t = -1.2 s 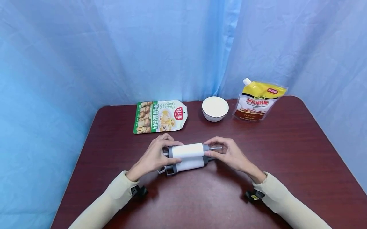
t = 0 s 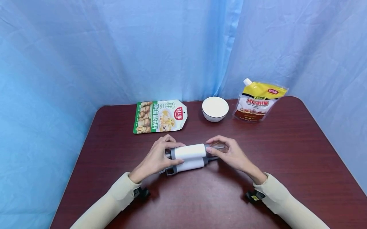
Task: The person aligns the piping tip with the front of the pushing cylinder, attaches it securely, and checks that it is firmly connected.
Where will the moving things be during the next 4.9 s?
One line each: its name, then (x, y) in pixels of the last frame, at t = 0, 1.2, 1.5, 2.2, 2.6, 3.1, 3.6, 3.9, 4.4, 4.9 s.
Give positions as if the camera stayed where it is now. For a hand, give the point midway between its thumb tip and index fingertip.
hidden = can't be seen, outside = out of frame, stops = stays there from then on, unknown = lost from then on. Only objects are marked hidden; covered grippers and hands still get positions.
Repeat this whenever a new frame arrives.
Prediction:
white and gray piping syringe: (190, 151) (190, 150) (190, 149) (190, 147) (192, 145) (190, 141) (185, 140) stops
left hand: (188, 154) (187, 152) (187, 151) (186, 150) (184, 149) (178, 142) (175, 142) stops
right hand: (210, 146) (209, 147) (209, 146) (209, 143) (211, 140) (208, 138) (203, 137) (202, 137) stops

